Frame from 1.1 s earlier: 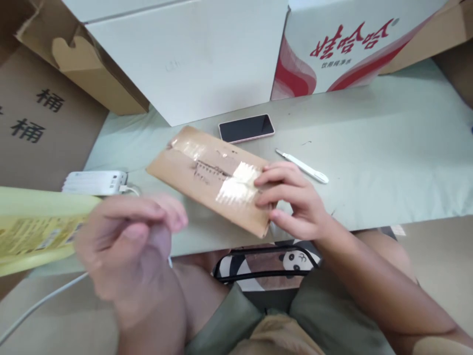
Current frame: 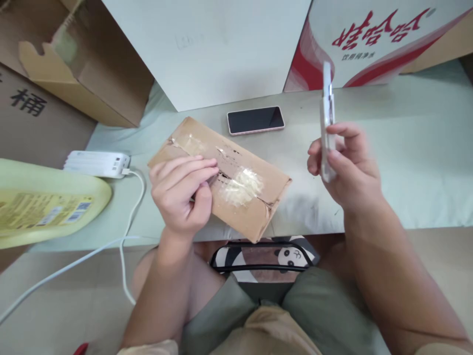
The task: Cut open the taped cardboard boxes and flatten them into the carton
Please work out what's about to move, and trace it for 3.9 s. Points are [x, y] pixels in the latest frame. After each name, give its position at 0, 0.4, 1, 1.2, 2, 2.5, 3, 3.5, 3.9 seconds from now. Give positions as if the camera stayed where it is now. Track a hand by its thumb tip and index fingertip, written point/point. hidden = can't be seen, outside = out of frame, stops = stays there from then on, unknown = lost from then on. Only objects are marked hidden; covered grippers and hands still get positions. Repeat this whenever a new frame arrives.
white utility knife: [327, 123] [349, 147] [300, 218] [299, 217] [303, 220] [321, 227] [311, 220] [333, 229] [325, 228]
right hand: [323, 158]/[323, 133] [379, 201]/[336, 185] [275, 217]/[273, 226] [276, 216]/[274, 225] [285, 219]/[286, 228] [291, 219]/[291, 230] [294, 219]/[293, 229] [300, 219]/[299, 229] [297, 220]/[296, 234]

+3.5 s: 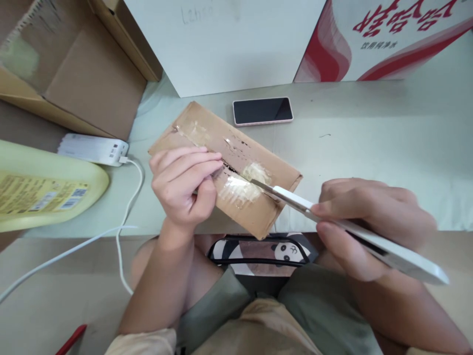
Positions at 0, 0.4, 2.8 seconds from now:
white utility knife: [347, 229] [339, 227] [305, 171]
left hand: [208, 175]/[228, 169] [208, 175]/[229, 168] [190, 164]/[157, 131]
right hand: [310, 217]/[310, 228] [308, 218]/[307, 232] [290, 190]/[289, 152]

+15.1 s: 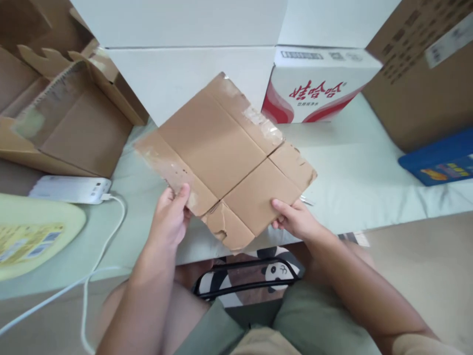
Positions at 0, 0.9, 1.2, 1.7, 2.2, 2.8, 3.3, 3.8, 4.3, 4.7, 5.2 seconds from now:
taped brown cardboard box: [225, 161] [345, 112] stops
taped brown cardboard box: [67, 118] [67, 118] [67, 118] [67, 118] [112, 155] [184, 214] [222, 187] [209, 206] [200, 211] [190, 202] [226, 166]
left hand: [194, 181]/[188, 184] [202, 177]/[200, 187] [188, 181]/[186, 187] [100, 208]/[99, 211] [61, 214]/[46, 222] [121, 198]/[108, 173] [162, 192]/[147, 165] [151, 204]/[144, 196] [173, 196]/[189, 186] [107, 186]/[138, 176] unknown
right hand: [274, 200]/[274, 211] [372, 114]/[378, 116] [341, 133]/[344, 131] [118, 156]/[104, 154] unknown

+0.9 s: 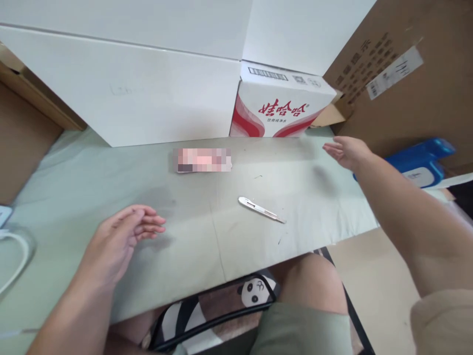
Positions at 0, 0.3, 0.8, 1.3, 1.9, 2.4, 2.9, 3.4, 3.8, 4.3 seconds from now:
taped brown cardboard box: [22, 133] [22, 133] [22, 133] [113, 179] [198, 222] [183, 232] [196, 241] [191, 248] [147, 236] [186, 181]
left hand: [151, 207]/[152, 216] [127, 216]/[127, 221] outside outside outside [53, 254]/[39, 207] [17, 285]/[24, 258] [91, 247]/[122, 226] outside/[40, 214] unknown
right hand: [332, 137]/[337, 139] [308, 154]/[310, 151] [7, 183]/outside unknown

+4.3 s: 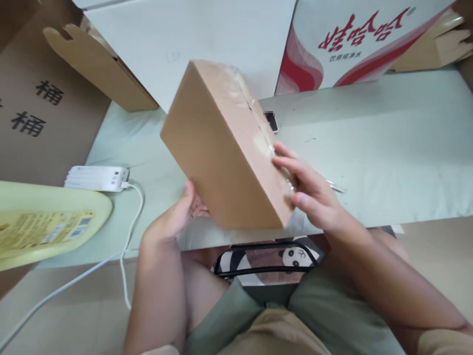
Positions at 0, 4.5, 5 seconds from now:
white utility knife: [334, 186] [318, 238] [325, 252]
taped brown cardboard box: [229, 148] [248, 172] [242, 174]
right hand: [289, 200]/[266, 165] [303, 258]/[294, 258] [298, 244]/[290, 255]

